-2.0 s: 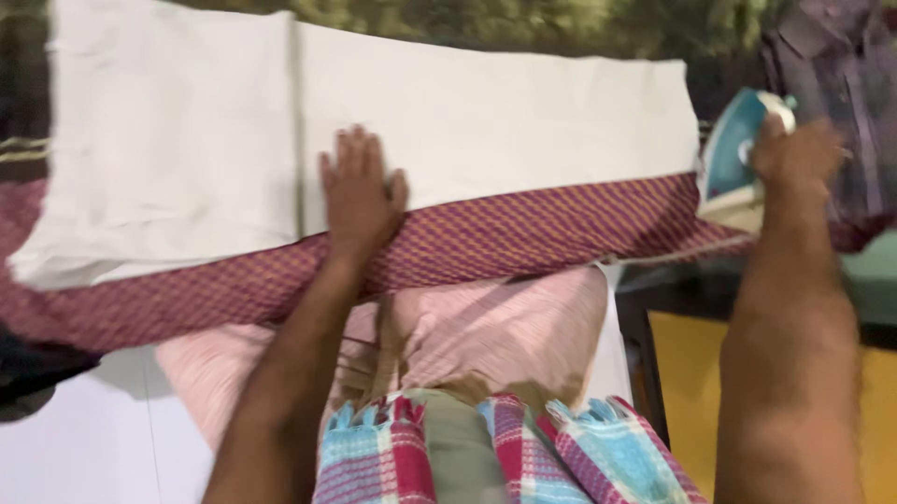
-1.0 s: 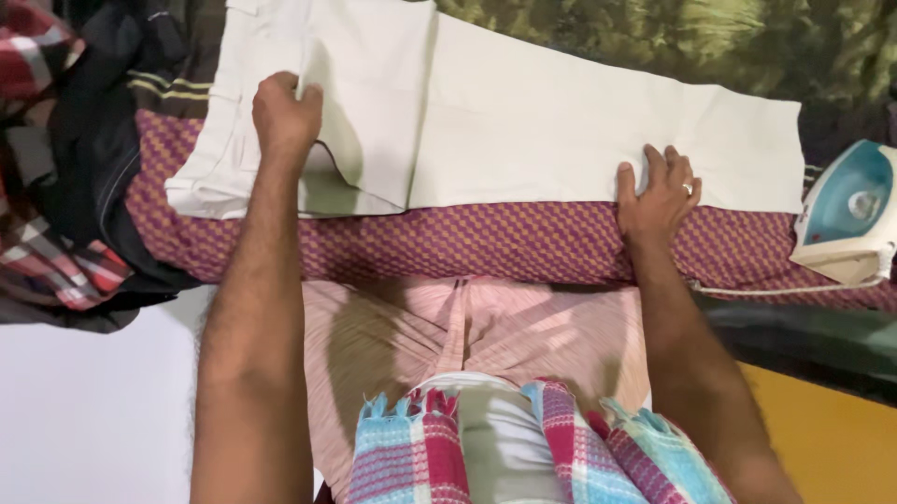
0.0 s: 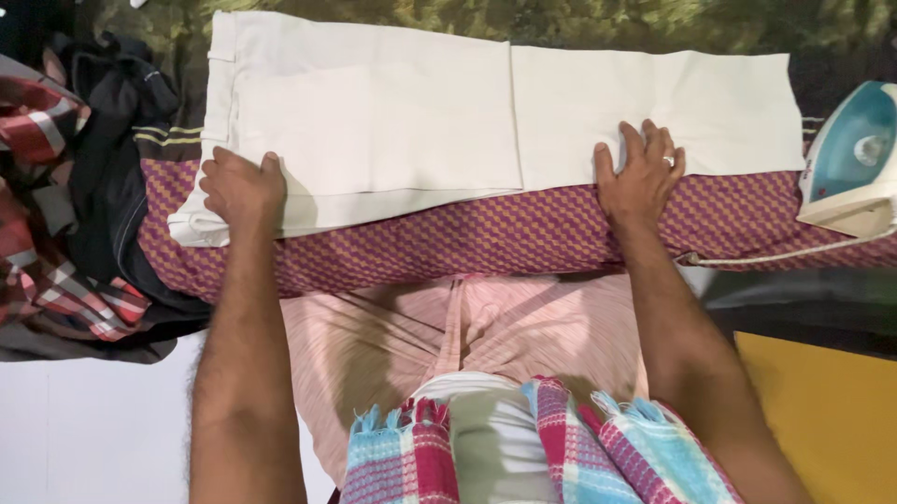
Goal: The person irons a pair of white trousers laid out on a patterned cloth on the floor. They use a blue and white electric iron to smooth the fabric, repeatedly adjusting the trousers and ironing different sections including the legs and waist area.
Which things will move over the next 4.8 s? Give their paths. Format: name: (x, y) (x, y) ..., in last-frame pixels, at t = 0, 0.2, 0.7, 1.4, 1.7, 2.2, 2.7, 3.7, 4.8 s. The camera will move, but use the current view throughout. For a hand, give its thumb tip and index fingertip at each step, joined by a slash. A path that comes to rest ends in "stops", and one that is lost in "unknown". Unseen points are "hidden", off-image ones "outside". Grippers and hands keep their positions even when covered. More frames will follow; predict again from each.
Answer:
white trousers: (469, 119) (464, 120) (462, 128) (454, 133) (452, 126) (470, 120) (472, 122) (469, 123) (464, 118)
left hand: (275, 163)/(224, 159) (280, 156)/(249, 162) (569, 105)/(569, 66) (456, 168)/(450, 144) stops
right hand: (599, 149)/(626, 127) (599, 149)/(624, 125) (607, 156)/(648, 124) (756, 142)/(738, 135) (773, 112)/(794, 112) (805, 131)/(847, 105) (749, 165)/(741, 173) (792, 151)/(793, 155) (603, 126)/(619, 77)

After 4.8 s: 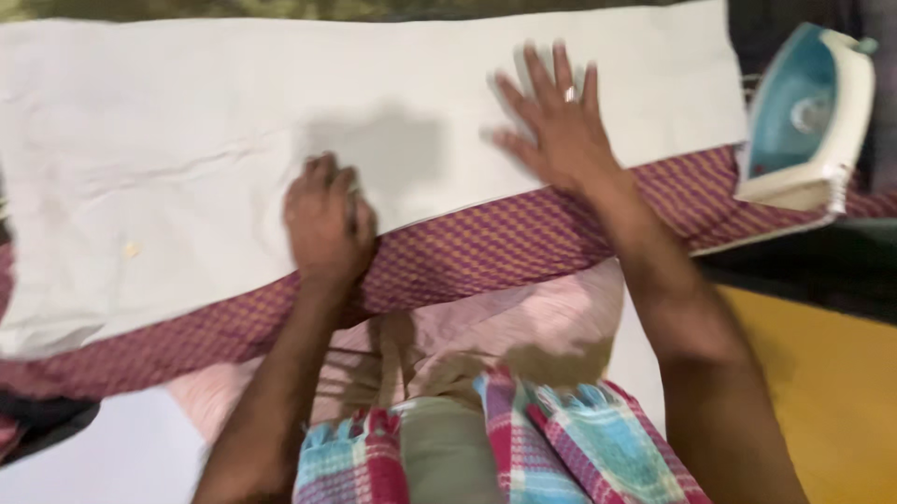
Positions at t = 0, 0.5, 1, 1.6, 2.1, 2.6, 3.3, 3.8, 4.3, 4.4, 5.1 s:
white trousers: (357, 133) (357, 133) (357, 133) (357, 133) (357, 133) (368, 132) (277, 155) (281, 171) (252, 172) (253, 173) (261, 168)
left hand: (360, 202)/(348, 171) (326, 222)/(298, 189) (166, 285)/(116, 261) (259, 257)/(221, 223) (271, 246)/(233, 214) (277, 243)/(240, 211) (235, 123)/(289, 132) (277, 156)/(268, 143) (124, 182)/(113, 172) (106, 190)/(95, 182) (122, 204)/(70, 211)
right hand: (510, 129)/(519, 70) (534, 144)/(562, 86) (534, 143)/(562, 87) (532, 141)/(559, 85) (680, 123)/(698, 117) (712, 73)/(695, 65) (354, 234)/(344, 215) (507, 117)/(520, 97) (446, 134)/(477, 106) (441, 139)/(475, 109) (419, 141)/(438, 134)

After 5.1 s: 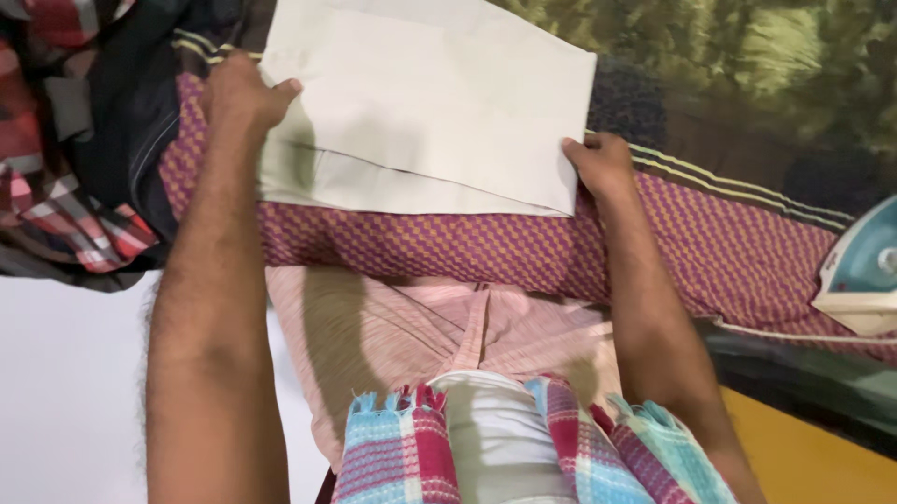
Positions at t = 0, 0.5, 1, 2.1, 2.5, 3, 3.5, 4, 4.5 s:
white trousers: (413, 109) (442, 107) (565, 141) (554, 136) (554, 136) (554, 136) (553, 136) (553, 135) (540, 125)
left hand: (297, 85)/(248, 71) (328, 99)/(301, 85) (464, 133)/(443, 85) (508, 135)/(481, 92) (493, 193)/(466, 144) (462, 208)/(433, 163) (610, 152)/(585, 119) (735, 123)/(675, 145) (697, 75)/(680, 77)
right hand: (565, 143)/(575, 145) (592, 144)/(605, 135) (695, 160)/(723, 142) (564, 142)/(585, 104) (624, 199)/(659, 167) (670, 197)/(705, 176) (692, 186)/(689, 187) (694, 170)/(703, 149) (567, 182)/(596, 140)

